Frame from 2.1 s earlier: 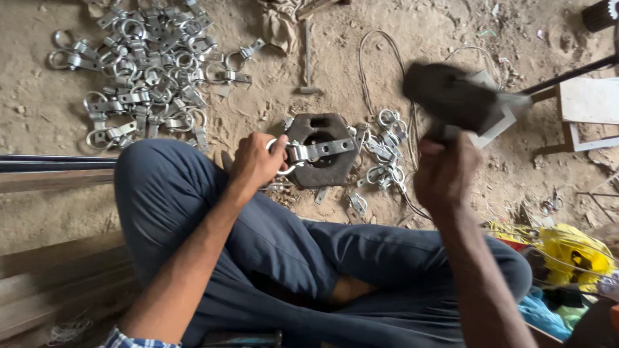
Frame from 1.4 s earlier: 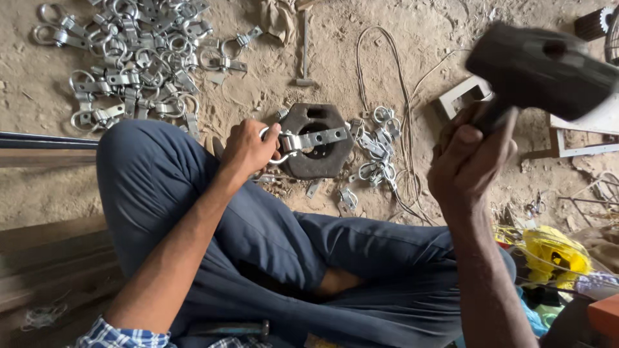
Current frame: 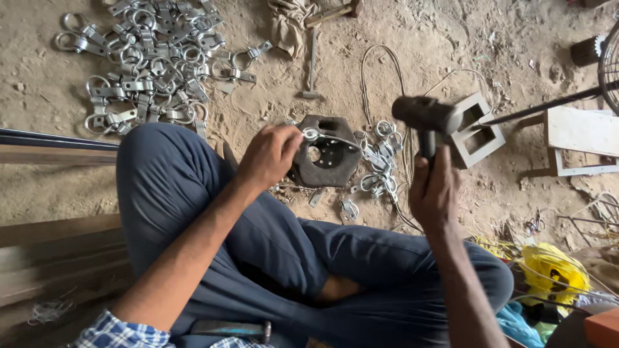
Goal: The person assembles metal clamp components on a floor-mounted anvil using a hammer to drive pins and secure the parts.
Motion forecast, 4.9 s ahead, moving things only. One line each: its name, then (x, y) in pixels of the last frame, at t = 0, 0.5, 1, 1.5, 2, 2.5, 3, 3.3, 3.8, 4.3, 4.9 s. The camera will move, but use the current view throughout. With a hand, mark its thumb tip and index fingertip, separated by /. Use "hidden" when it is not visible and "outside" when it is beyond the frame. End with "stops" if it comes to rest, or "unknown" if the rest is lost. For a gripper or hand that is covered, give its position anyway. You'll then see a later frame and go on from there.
dark sledge hammer: (427, 135) (443, 132) (415, 140) (405, 143) (424, 129) (384, 151) (378, 134) (364, 130) (372, 135) (389, 136) (422, 142)
metal strap clamp with ring: (314, 135) (315, 143) (312, 149) (313, 145) (319, 143) (323, 147) (319, 140) (309, 141) (312, 143) (320, 135) (313, 141)
left hand: (301, 133)/(298, 138) (279, 156)/(287, 155) (279, 154)/(286, 158) (276, 156)/(283, 158) (284, 157)/(296, 153) (310, 152)/(297, 137) (297, 148)/(295, 138) (289, 154)/(286, 147) (286, 140)/(282, 123) (257, 273)/(251, 265) (225, 335)/(231, 323)
right hand: (423, 157)/(423, 156) (424, 163)/(432, 150) (410, 159)/(420, 141) (391, 158)/(397, 149) (421, 149)/(423, 154) (355, 157)/(367, 165) (353, 154)/(366, 150) (344, 152)/(357, 149) (343, 155)/(362, 153) (359, 150)/(376, 155) (394, 142)/(398, 155)

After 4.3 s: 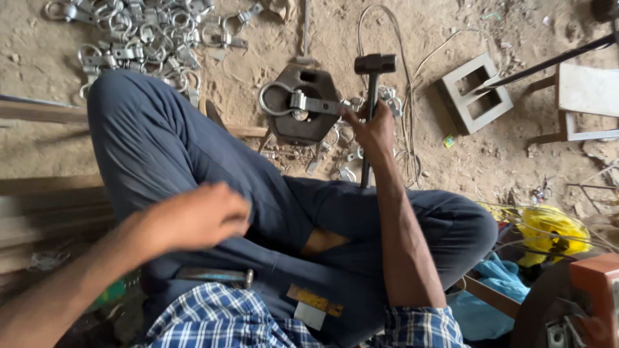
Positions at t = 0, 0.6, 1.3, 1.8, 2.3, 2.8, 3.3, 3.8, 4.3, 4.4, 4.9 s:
dark sledge hammer: (372, 97) (403, 96) (422, 97) (417, 97) (417, 94) (408, 96) (364, 125) (362, 121) (401, 188) (407, 194) (414, 183)
steel punch: (216, 276) (228, 280) (322, 88) (314, 91) (321, 93) (329, 99) (330, 105) (333, 116) (321, 92) stops
left hand: (244, 229)/(239, 223) (218, 288)/(223, 277) (340, 96)/(335, 89) (331, 102)/(327, 97) (334, 104)/(328, 103) (341, 107)/(339, 107) (341, 109)/(341, 97) (339, 120)/(337, 116) (327, 103)/(333, 102) (328, 103)/(329, 100) (333, 109)/(332, 107)
right hand: (344, 114)/(362, 118) (375, 98)/(381, 112) (396, 94)/(400, 106) (394, 91)/(399, 107) (399, 91)/(395, 105) (398, 117)/(384, 129) (354, 142)/(362, 148) (362, 148)/(374, 145) (396, 199)/(379, 210) (405, 202)/(386, 208) (411, 195)/(390, 199)

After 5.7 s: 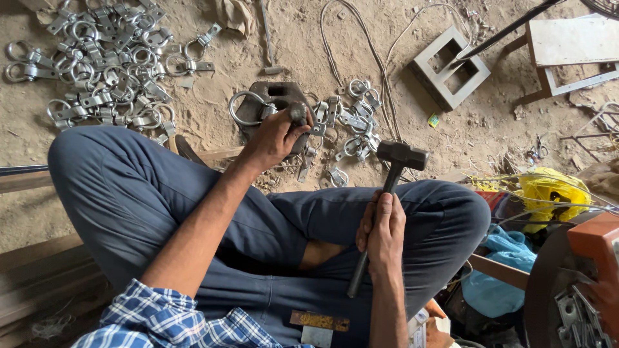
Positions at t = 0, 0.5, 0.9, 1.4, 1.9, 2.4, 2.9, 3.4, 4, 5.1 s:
dark sledge hammer: (392, 181) (359, 163) (453, 107) (349, 185) (396, 192) (391, 186) (380, 178) (370, 127) (370, 175) (383, 182)
steel punch: (296, 116) (304, 124) (306, 121) (298, 124) (285, 102) (300, 106) (316, 114) (309, 118) (313, 122) (298, 120)
left hand: (310, 126)/(309, 122) (312, 133)/(308, 127) (313, 130)/(308, 123) (307, 127)/(311, 130) (299, 113)/(304, 113) (313, 112)/(316, 111) (321, 123)/(320, 113) (314, 123)/(317, 102) (321, 128)/(310, 126) (313, 128)/(313, 122)
right hand: (390, 194)/(371, 201) (349, 182)/(352, 189) (373, 174)/(377, 175) (344, 208)/(352, 212) (393, 207)/(377, 217) (388, 202)/(370, 209) (374, 195)/(364, 208) (364, 161)/(362, 159) (362, 197)/(354, 205) (379, 200)/(362, 205)

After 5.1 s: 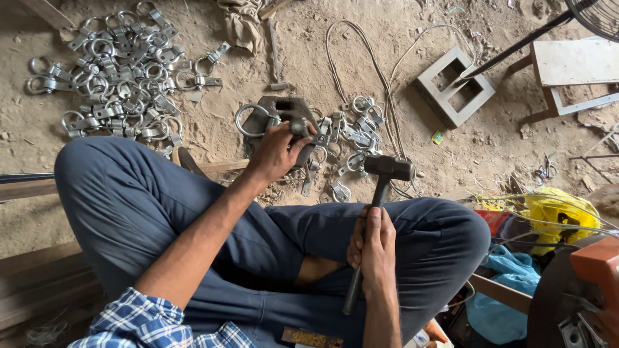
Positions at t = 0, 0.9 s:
dark sledge hammer: (380, 193) (596, 95)
steel punch: (298, 130) (311, 134)
right hand: (376, 211)/(360, 215) (501, 194)/(500, 179)

